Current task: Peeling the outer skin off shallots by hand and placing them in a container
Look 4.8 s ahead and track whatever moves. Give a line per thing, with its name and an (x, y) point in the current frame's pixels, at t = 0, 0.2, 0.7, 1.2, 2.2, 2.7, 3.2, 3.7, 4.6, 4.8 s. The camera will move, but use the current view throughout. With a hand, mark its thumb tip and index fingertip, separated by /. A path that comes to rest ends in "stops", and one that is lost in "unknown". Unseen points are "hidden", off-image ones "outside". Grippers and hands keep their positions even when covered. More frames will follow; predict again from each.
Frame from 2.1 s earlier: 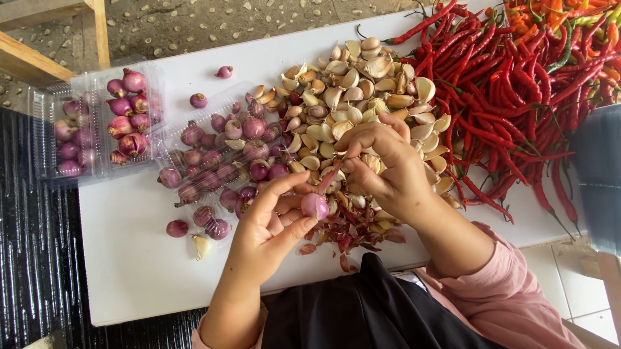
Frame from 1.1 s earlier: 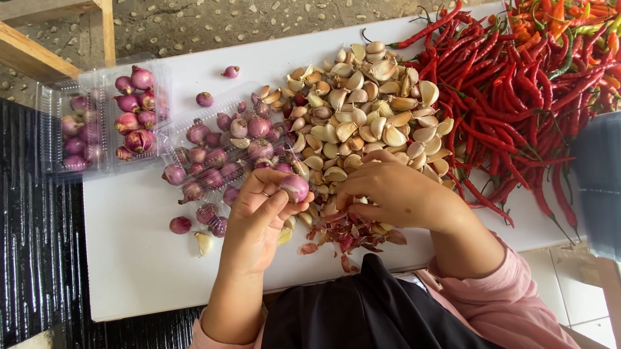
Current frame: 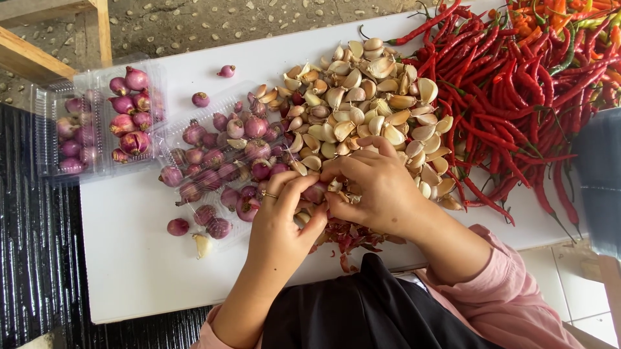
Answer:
pale purple shallot: (314, 192) (314, 192) (317, 190) (316, 197) (308, 191) (272, 188) (229, 196) (233, 193) (208, 202) (208, 202)
left hand: (324, 202)/(317, 177) (322, 204)/(319, 177) (316, 204)/(319, 170) (310, 201)/(317, 175) (308, 197)/(314, 169) (275, 203)/(266, 169) (245, 198)/(238, 181) (244, 195)/(237, 183) (216, 192)/(212, 183) (230, 188)/(227, 181)
right hand: (327, 198)/(324, 177) (331, 193)/(325, 177) (333, 189)/(325, 175) (343, 190)/(322, 176) (335, 193)/(338, 183) (334, 228)/(334, 221) (319, 250)/(312, 240) (324, 211)/(325, 198) (292, 136)/(289, 122) (287, 132)/(290, 118)

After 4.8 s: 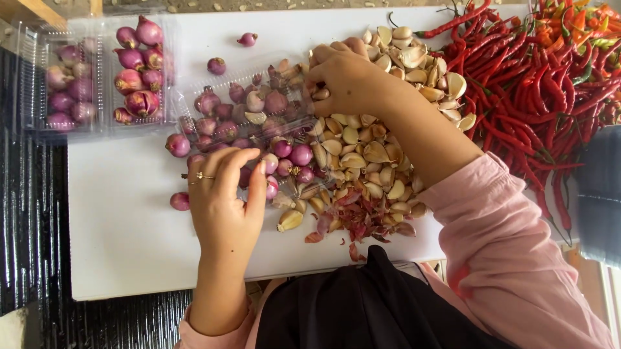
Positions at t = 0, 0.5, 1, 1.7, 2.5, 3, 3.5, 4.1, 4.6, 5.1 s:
small purple shallot: hidden (338, 98) (330, 169) (290, 185) (281, 191) stops
large pink shallot: hidden hidden hidden hidden hidden hidden hidden (314, 90) (312, 175) (301, 179)
clear plastic clamshell container: (256, 144) (260, 141) (249, 143) (249, 143) (245, 150) (247, 152) (246, 151) (246, 152) (236, 152) (236, 152)
left hand: (258, 163)/(256, 154) (259, 153)/(259, 144) (335, 181)/(325, 147) (218, 156)/(196, 142) (197, 184)/(174, 169) (197, 181)/(176, 164) (199, 180)/(172, 160) (179, 174)/(141, 158) (322, 188)/(304, 164) (274, 204)/(229, 175)
right hand: (310, 113)/(314, 99) (339, 105)/(346, 96) (344, 156)/(332, 173) (297, 195)/(289, 174) (294, 119)/(280, 87) (296, 104)/(297, 99) (287, 113)/(281, 102) (321, 98)/(305, 93) (333, 184)/(312, 157) (315, 196)/(296, 170)

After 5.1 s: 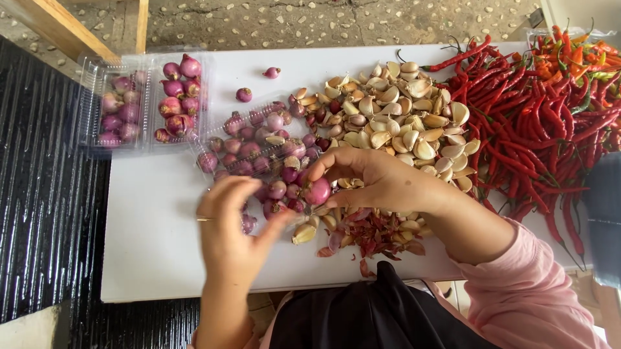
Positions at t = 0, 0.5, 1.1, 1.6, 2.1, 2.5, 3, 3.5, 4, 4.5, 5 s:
large pink shallot: (316, 191) (252, 202) stops
small dark red shallot: hidden hidden hidden hidden (347, 179) (362, 191) (375, 192) (378, 190) (376, 191) (375, 189) (375, 196)
left hand: (291, 212)/(254, 184) (218, 192)/(195, 181) (217, 186)/(196, 175) (240, 187)/(237, 178) (346, 201)/(328, 164) (357, 204)/(357, 182) (372, 205)/(372, 186) (370, 209)/(359, 178) (360, 198)/(360, 185) (367, 195)/(372, 185) (354, 197)/(355, 192)
right hand: (328, 205)/(312, 182) (256, 211)/(243, 192) (322, 93)/(321, 92) (305, 116)/(296, 104) (365, 181)/(343, 163) (385, 196)/(380, 190) (394, 195)/(388, 182) (389, 197)/(387, 182) (381, 202)/(380, 189) (374, 202)/(371, 168) (372, 209)/(371, 185)

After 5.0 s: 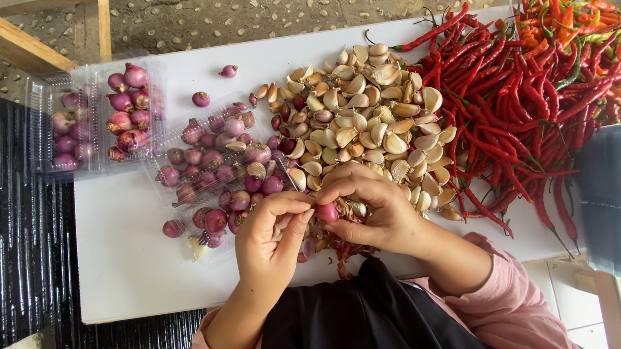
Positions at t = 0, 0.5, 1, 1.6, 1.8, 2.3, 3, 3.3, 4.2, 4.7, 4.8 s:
small dark red shallot: (327, 210) (313, 203) (317, 199) (290, 206) (294, 205) (317, 213) (327, 200) (328, 198) (324, 203) (331, 200) (331, 200)
left hand: (305, 214)/(305, 208) (314, 218)/(301, 200) (316, 208)/(314, 190) (274, 208)/(285, 196) (278, 204)/(287, 199) (307, 208)/(307, 209) (314, 215)/(309, 199) (314, 209)/(310, 202) (310, 213)/(308, 207) (314, 222)/(315, 204) (317, 219)/(316, 200)
right hand: (326, 225)/(322, 200) (328, 215)/(325, 199) (328, 195)/(334, 191) (337, 207)/(327, 210) (328, 228)/(338, 220) (336, 237)/(326, 198) (330, 214)/(324, 184) (328, 209)/(328, 182) (331, 217)/(324, 190) (333, 215)/(334, 190) (330, 216)/(337, 192)

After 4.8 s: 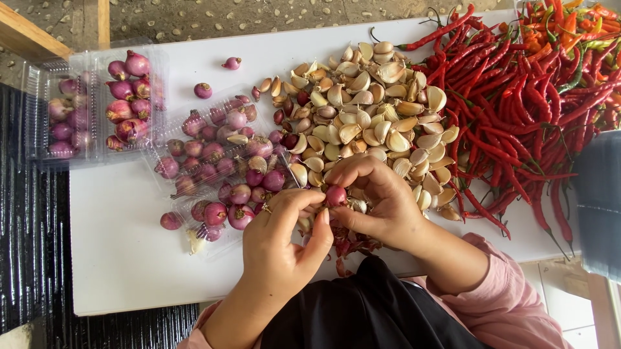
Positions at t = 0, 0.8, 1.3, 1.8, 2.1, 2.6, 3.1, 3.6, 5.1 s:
small dark red shallot: (336, 196) (342, 202) (341, 201) (341, 200) (339, 199) (335, 204) (338, 196) (343, 192) (353, 193)
left hand: (322, 214)/(322, 195) (317, 207)/(318, 199) (331, 211)/(327, 203) (331, 210)/(327, 201) (328, 210)/(325, 197) (318, 208)/(317, 206) (313, 213)/(314, 207) (305, 214)/(300, 215) (341, 208)/(342, 196)
right hand: (334, 212)/(342, 188) (335, 211)/(350, 197) (333, 209)/(346, 198) (334, 210)/(348, 198) (332, 207)/(348, 195) (335, 218)/(350, 202) (347, 212)/(357, 186) (356, 195)/(339, 180) (356, 206)/(349, 184)

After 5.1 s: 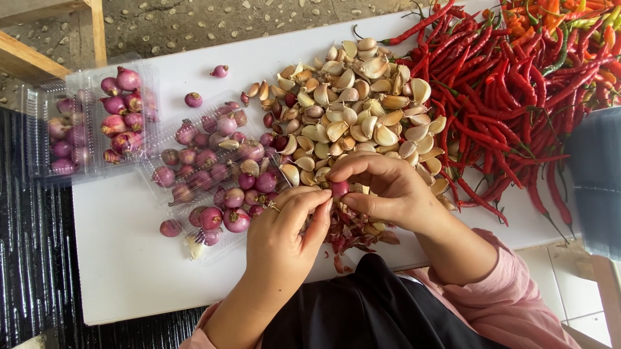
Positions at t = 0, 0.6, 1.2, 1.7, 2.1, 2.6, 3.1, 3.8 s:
left hand: (327, 203)/(327, 192) (324, 204)/(320, 195) (315, 197)/(313, 198) (323, 197)/(313, 187) (314, 195)/(315, 193) (311, 201)/(315, 207) (330, 210)/(321, 206) (327, 206)/(327, 193)
right hand: (344, 201)/(335, 180) (340, 202)/(331, 181) (334, 202)/(328, 185) (334, 198)/(331, 186) (337, 203)/(334, 185) (354, 191)/(338, 182) (348, 196)/(342, 171) (345, 204)/(335, 180)

